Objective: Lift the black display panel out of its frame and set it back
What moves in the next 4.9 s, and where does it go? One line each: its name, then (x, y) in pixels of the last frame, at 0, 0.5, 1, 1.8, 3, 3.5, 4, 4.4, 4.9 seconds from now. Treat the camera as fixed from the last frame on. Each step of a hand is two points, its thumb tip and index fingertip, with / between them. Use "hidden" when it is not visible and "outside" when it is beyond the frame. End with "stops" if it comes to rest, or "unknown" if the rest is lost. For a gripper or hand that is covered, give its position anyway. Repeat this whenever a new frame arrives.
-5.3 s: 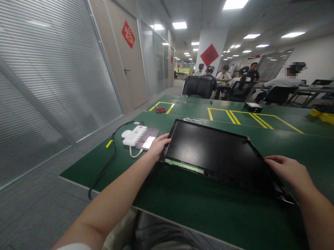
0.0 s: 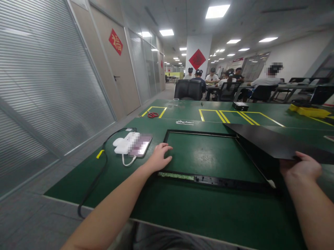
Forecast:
black display panel: hidden (259, 136) (221, 144) (198, 144) (202, 147) (203, 148) stops
left hand: (171, 158)/(173, 150) (170, 147)/(168, 141) (158, 139)/(164, 132) (156, 138)/(162, 129) (163, 144)/(166, 134) (166, 146)/(168, 137) (170, 148)/(171, 137) (169, 148)/(170, 139) (168, 149)/(169, 140)

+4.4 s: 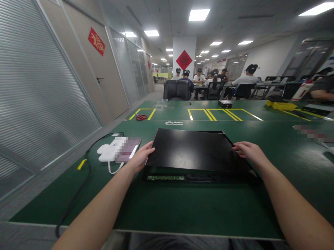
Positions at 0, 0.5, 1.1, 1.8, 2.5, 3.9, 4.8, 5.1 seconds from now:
left hand: (157, 150)/(158, 141) (157, 151)/(158, 142) (156, 151)/(157, 142) (156, 150)/(158, 142) (156, 151)/(159, 143) (157, 153)/(159, 145) (156, 155)/(156, 150) (156, 156)/(156, 152)

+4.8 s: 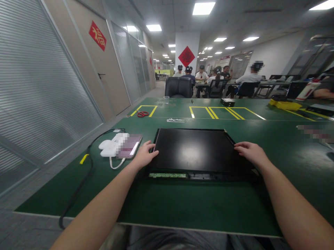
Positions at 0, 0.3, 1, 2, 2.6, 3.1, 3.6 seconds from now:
left hand: (158, 152)/(157, 147) (158, 153)/(158, 149) (155, 152)/(154, 148) (156, 147)/(158, 141) (160, 145)/(154, 139) (157, 143)/(160, 138) (156, 148)/(160, 137)

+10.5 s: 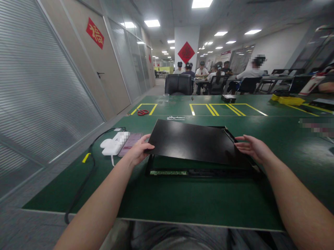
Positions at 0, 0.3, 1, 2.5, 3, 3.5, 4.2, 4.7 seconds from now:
black display panel: (194, 141) (195, 142) (197, 144) (195, 147) (198, 147) (200, 148) (200, 148) (199, 144)
left hand: (154, 148)/(155, 136) (156, 150)/(157, 137) (159, 153)/(161, 141) (160, 153)/(158, 149) (160, 155)/(160, 148) (157, 150)/(156, 144) (154, 149)/(158, 147) (157, 141)/(155, 136)

